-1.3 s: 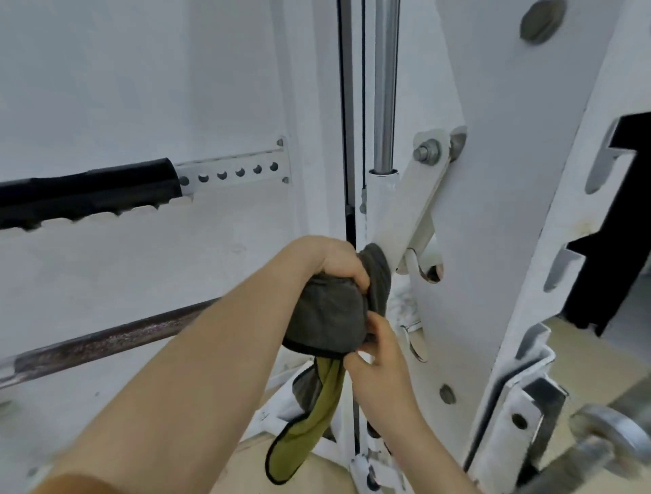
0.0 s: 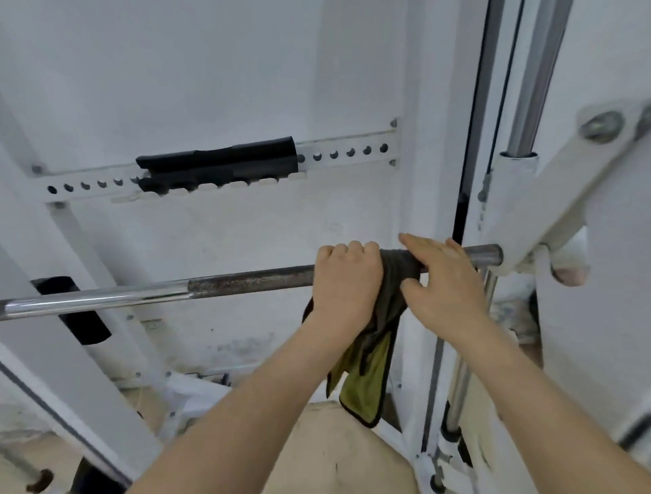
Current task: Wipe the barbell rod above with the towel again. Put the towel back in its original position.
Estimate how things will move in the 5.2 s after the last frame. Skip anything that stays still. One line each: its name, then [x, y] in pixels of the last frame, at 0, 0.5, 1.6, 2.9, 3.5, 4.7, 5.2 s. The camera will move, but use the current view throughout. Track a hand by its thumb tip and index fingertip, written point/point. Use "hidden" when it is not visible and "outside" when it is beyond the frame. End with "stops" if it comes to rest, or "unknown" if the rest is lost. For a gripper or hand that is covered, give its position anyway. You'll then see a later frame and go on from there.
gray and green towel: [374, 328] [466, 324] [391, 365] hidden outside outside outside
left hand: [358, 283]/[363, 275] [464, 247]/[468, 249] [356, 377]/[398, 350] unknown
right hand: [412, 280]/[399, 235] [462, 333]/[486, 272] [388, 296]/[386, 320] unknown

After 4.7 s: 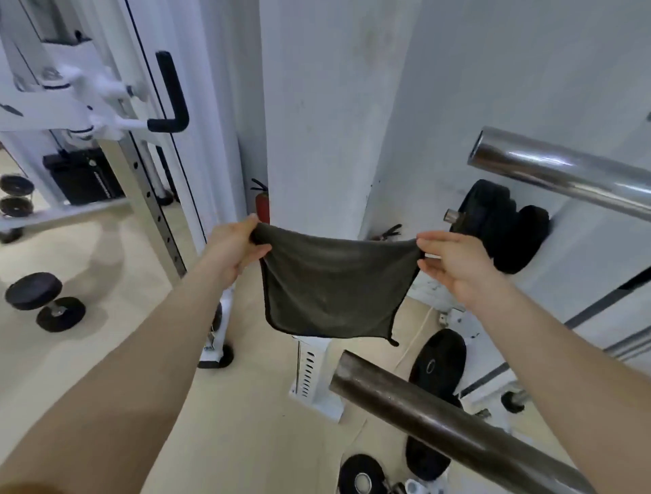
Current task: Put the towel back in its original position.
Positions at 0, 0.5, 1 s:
gray and green towel: [336, 285] [327, 275] [305, 346]
left hand: [261, 220]/[261, 229] [260, 249]/[260, 259] [264, 351]/[267, 355]
right hand: [416, 245]/[416, 239] [399, 279]/[389, 274] [359, 366]/[352, 355]

